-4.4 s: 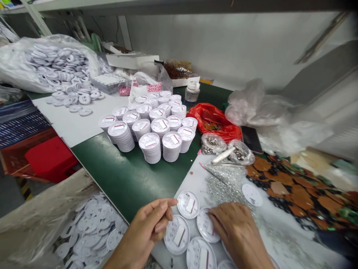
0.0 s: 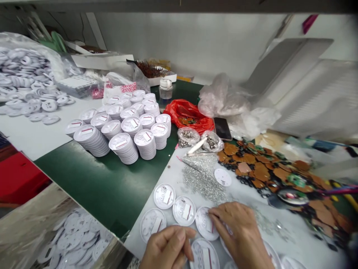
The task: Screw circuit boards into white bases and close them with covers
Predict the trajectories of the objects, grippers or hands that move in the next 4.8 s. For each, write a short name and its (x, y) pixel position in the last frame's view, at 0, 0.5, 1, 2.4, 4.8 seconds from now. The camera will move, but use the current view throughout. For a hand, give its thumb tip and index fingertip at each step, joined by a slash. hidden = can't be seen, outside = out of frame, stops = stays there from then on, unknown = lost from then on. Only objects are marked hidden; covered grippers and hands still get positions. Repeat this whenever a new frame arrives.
handful of small metal parts: hidden hidden (177, 245) (205, 251) hidden
right hand: (216, 214)/(209, 213) (214, 213)/(206, 212) (221, 225)/(206, 215) (225, 240)/(218, 237) (254, 237)/(243, 235)

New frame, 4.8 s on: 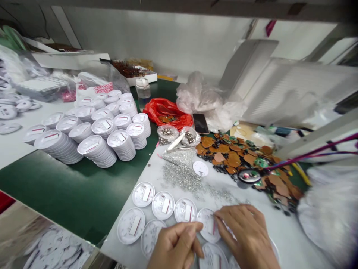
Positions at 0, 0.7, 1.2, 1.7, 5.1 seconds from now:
left hand: (199, 224)/(206, 231) (157, 210)/(165, 211) (153, 220)/(163, 220) (175, 220)/(186, 216) unknown
right hand: (223, 218)/(215, 217) (222, 222)/(209, 214) (208, 238)/(203, 246) (193, 237)/(183, 232) (246, 230)/(233, 224)

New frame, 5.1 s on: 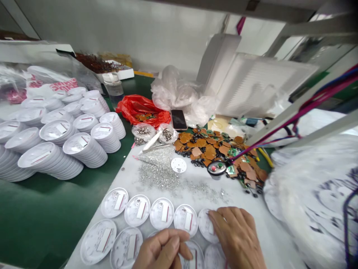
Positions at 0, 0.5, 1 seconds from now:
handful of small metal parts: hidden (176, 249) (189, 251)
right hand: (219, 219)/(209, 215) (224, 228)/(210, 215) (209, 241)/(200, 240)

